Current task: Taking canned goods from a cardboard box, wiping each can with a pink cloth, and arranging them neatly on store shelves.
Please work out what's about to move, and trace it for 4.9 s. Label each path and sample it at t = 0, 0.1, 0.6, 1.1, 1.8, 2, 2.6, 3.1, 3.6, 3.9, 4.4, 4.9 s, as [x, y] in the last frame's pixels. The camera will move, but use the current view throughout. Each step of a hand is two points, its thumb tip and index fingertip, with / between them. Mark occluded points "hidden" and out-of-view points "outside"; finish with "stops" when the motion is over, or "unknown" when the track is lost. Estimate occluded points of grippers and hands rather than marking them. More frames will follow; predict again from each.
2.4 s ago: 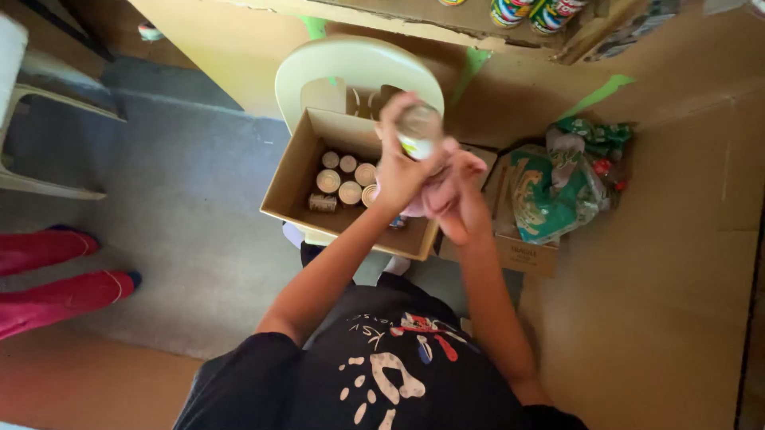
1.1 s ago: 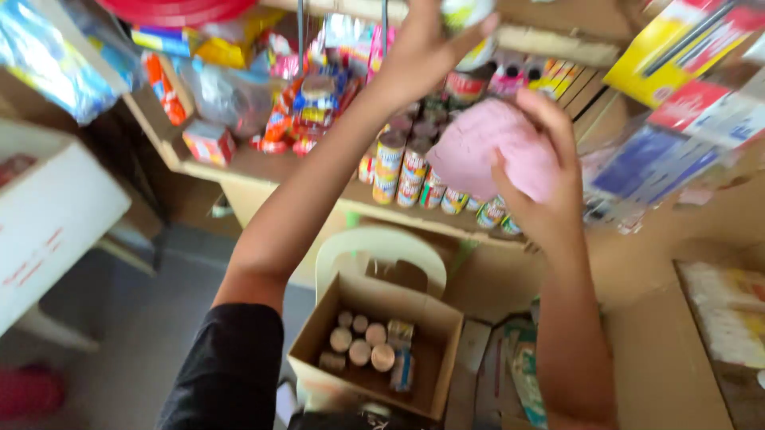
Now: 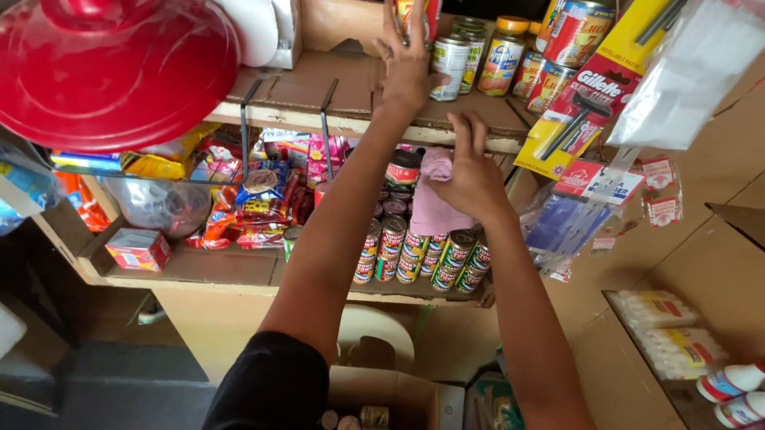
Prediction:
pink cloth: [436, 197] [435, 196] [412, 334] outside outside outside outside [376, 361] [400, 380] [401, 354] [402, 369] [406, 393]
white can with green and yellow label: outside outside outside outside [293, 408] [296, 407] [323, 402] [324, 369] [342, 362] [360, 369] [350, 351] [335, 376]
left hand: [446, 75]/outside [444, 79]/[428, 16] [403, 330]/[404, 311] outside outside/[332, 423] outside/[330, 413] [334, 413]/[338, 390] [331, 379]/[348, 370] [350, 343]/[362, 338] [360, 340]/[384, 337] [376, 351]/[344, 330] [374, 373]/[342, 337]
right hand: [426, 182]/[453, 113] [424, 180]/[450, 111] [409, 325]/[416, 310] outside outside outside outside/[360, 429] [375, 377]/[385, 348] [395, 382]/[383, 374] [410, 349]/[391, 329] [411, 368]/[401, 365] [401, 376]/[394, 375]

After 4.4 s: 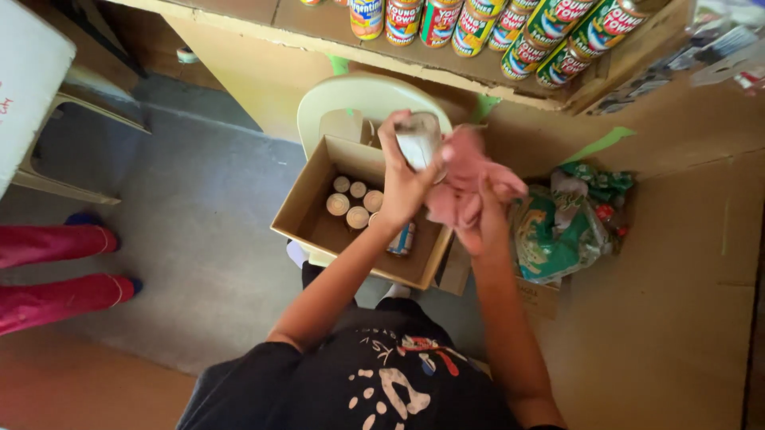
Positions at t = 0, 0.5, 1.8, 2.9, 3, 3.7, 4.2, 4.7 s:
pink cloth: [470, 179] [464, 205] [423, 245] [374, 246] [402, 255] [461, 265] [422, 229] [436, 216]
white can with green and yellow label: [420, 141] [414, 162] [393, 200] [380, 189] [377, 198] [378, 205] [375, 222] [470, 151]
left hand: [446, 150]/[405, 113] [436, 177]/[401, 122] [405, 208]/[392, 156] [375, 181]/[399, 198] [376, 188]/[395, 198] [378, 195]/[390, 180] [371, 203]/[389, 213] [462, 160]/[450, 128]
right hand: [482, 181]/[470, 173] [465, 185]/[456, 183] [422, 224]/[427, 213] [367, 276]/[372, 252] [413, 268]/[428, 250] [489, 285]/[487, 253] [428, 252]/[442, 234] [456, 179]/[500, 149]

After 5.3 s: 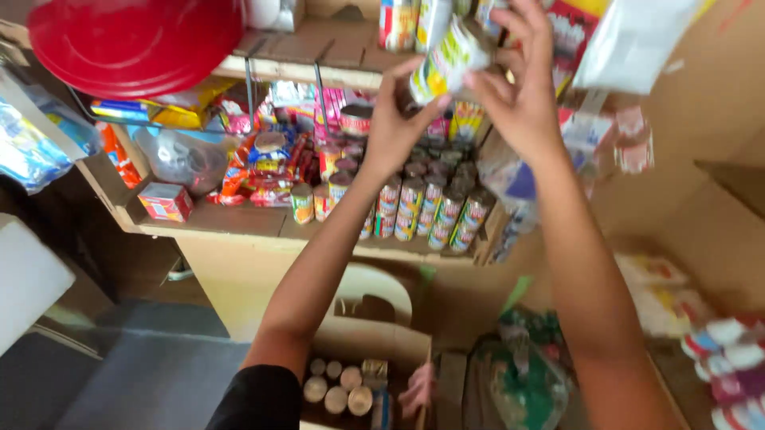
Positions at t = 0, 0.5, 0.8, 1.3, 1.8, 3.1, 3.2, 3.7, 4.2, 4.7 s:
white can with green and yellow label: [449, 64] outside [451, 19] [443, 5] [446, 10] hidden hidden hidden hidden hidden
blue Angel milk can: [381, 410] [381, 410] [381, 410] [381, 410] [381, 410] [381, 410] [381, 410] [397, 388] [380, 389] [362, 348]
left hand: [445, 100]/[423, 61] [439, 56]/[429, 29] [439, 60]/[408, 36] [427, 48]/[394, 8] [416, 46]/[399, 23] [367, 424]/[373, 402] [363, 419]/[371, 402] [372, 418]/[376, 406] [368, 391]/[366, 389] [358, 349]/[391, 367]
right hand: [460, 86]/[491, 12] outside [448, 26]/outside [446, 38]/[443, 14] [438, 47]/[432, 23] [393, 406]/[387, 391] [399, 408]/[399, 393] [394, 414]/[403, 402] [390, 415]/[397, 425] [437, 392]/[458, 374]

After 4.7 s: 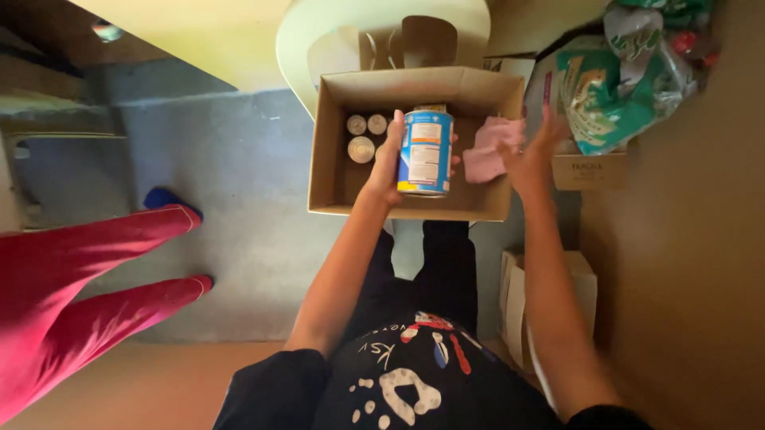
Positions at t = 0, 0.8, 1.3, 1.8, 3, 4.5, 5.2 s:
pink cloth: [493, 149] [402, 87] [445, 92] [465, 139] [446, 125] [634, 132] [521, 354]
blue Angel milk can: [426, 152] [410, 149] [446, 133] [441, 110] [382, 94] [448, 160] [469, 129]
left hand: [396, 111]/[447, 125] [411, 81]/[448, 80] [438, 92]/[441, 65] [433, 94]/[424, 70] [363, 89]/[378, 60] [428, 130]/[445, 98] [443, 112]/[438, 102]
right hand: [504, 138]/[537, 111] [430, 91]/[425, 56] [456, 93]/[482, 41] [427, 105]/[451, 48] [420, 119]/[426, 116] [597, 128]/[568, 107] [489, 172]/[499, 121]

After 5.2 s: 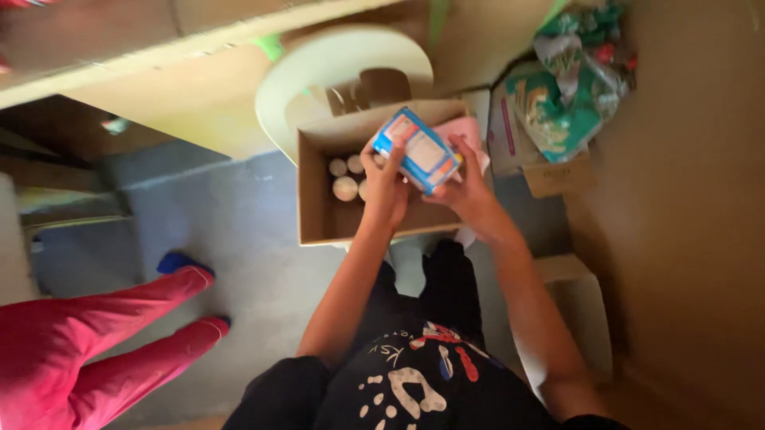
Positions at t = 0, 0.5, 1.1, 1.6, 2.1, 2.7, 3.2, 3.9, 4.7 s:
blue Angel milk can: [417, 150] [386, 126] outside hidden hidden hidden hidden hidden hidden
left hand: [396, 141]/[392, 134] [371, 138]/[335, 78] outside unknown
right hand: [442, 183]/[444, 140] [446, 85]/[397, 121] outside unknown

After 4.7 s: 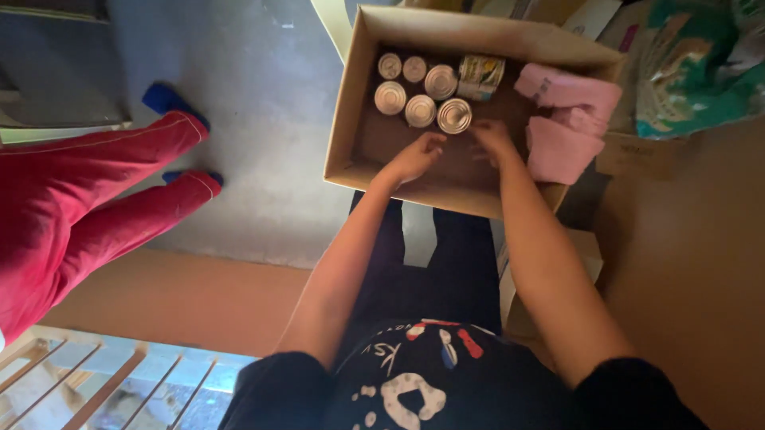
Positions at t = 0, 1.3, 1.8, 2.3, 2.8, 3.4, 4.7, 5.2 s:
pink cloth: [568, 122] [572, 133] [415, 146] [415, 184] [440, 175] [444, 111] [537, 120] [537, 114]
blue Angel milk can: [454, 116] [434, 116] [439, 110] [444, 102] [436, 96] [435, 112] [450, 65] [433, 66]
left hand: [441, 154]/[444, 141] [425, 117]/[459, 109] [407, 79]/[452, 80] [425, 90]/[437, 64] [423, 87]/[411, 37] [406, 67]/[460, 78] [437, 60]/[455, 40] [458, 112]/[403, 22]
right hand: [465, 128]/[465, 125] [591, 142]/[604, 131] [425, 168]/[454, 62] [440, 175]/[488, 78] [459, 179]/[474, 135] [409, 203]/[442, 85] [542, 117]/[526, 89] [551, 108]/[538, 91]

